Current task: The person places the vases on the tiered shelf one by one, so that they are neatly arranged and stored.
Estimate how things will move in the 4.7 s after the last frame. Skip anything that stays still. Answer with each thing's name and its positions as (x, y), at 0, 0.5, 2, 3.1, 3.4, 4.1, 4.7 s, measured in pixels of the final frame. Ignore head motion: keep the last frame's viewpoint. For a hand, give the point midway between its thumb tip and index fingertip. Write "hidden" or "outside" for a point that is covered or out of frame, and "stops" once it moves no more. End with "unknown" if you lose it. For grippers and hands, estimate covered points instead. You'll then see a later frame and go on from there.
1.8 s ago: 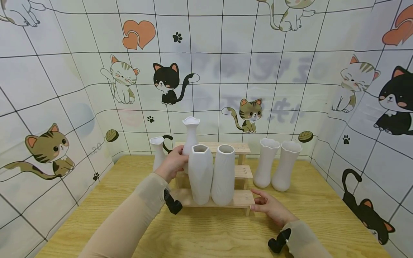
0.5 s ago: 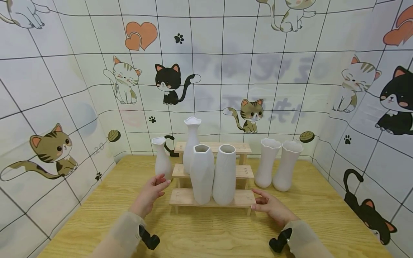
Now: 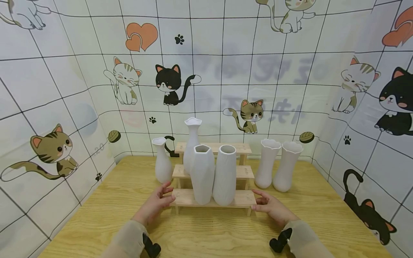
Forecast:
white vase with wide scalloped rim: (286, 166) (286, 166) (286, 166) (286, 167) (287, 167) (292, 171) (296, 173)
right hand: (255, 198) (255, 198) (295, 170) (289, 165) (289, 166) (294, 169) (298, 171)

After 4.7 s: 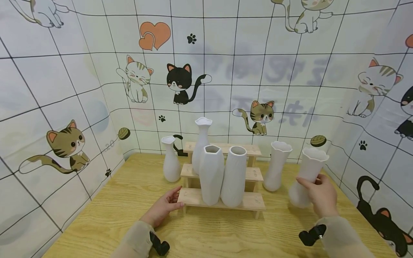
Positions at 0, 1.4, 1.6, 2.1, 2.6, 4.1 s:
white vase with wide scalloped rim: (308, 177) (285, 159) (281, 157) (276, 152) (266, 150) (249, 146)
right hand: (309, 175) (285, 156) (282, 155) (276, 150) (267, 148) (250, 146)

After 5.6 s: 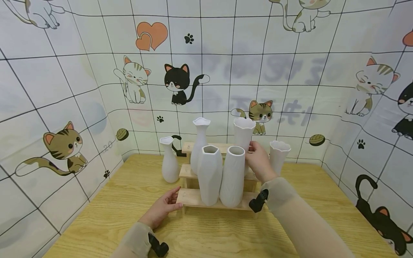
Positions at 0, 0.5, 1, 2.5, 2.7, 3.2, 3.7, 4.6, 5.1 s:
right hand: (245, 147) (248, 149) (258, 156) (285, 165) (284, 164) (280, 163) stops

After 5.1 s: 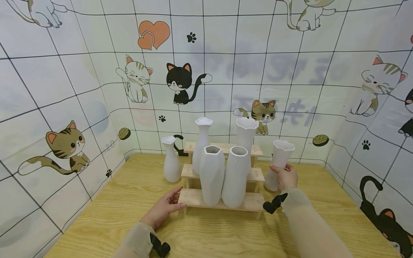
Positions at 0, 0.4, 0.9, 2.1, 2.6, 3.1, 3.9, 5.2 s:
white vase with wide scalloped rim: (278, 164) (281, 162) (283, 159) (291, 137) (285, 127) (276, 121) (261, 121) (252, 117)
right hand: (280, 164) (282, 161) (285, 159) (292, 135) (285, 124) (276, 118) (262, 119) (256, 121)

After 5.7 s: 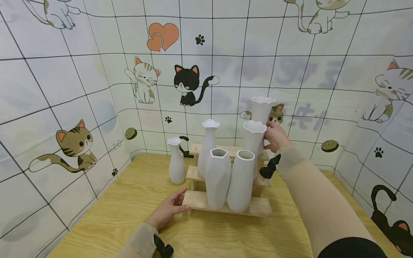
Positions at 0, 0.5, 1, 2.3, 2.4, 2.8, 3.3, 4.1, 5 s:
left hand: (190, 198) (190, 198) (190, 198) (190, 198) (190, 198) (190, 198) (190, 198) (184, 189) (172, 164)
right hand: (263, 124) (264, 128) (280, 138) (271, 191) (270, 193) (266, 200) (268, 204) stops

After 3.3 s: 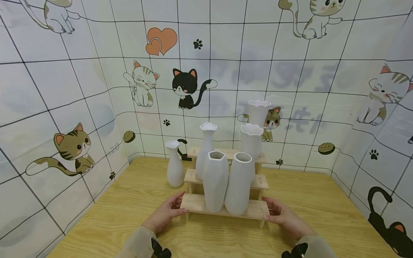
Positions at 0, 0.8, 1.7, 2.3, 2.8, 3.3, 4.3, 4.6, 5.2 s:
white narrow-necked vase: (174, 164) (174, 164) (174, 164) (174, 164) (175, 164) (175, 164) (172, 164) (171, 161) (169, 152)
left hand: (188, 201) (182, 192) (170, 167) (173, 164) (179, 167) (178, 169) (176, 169) (175, 166) (172, 158)

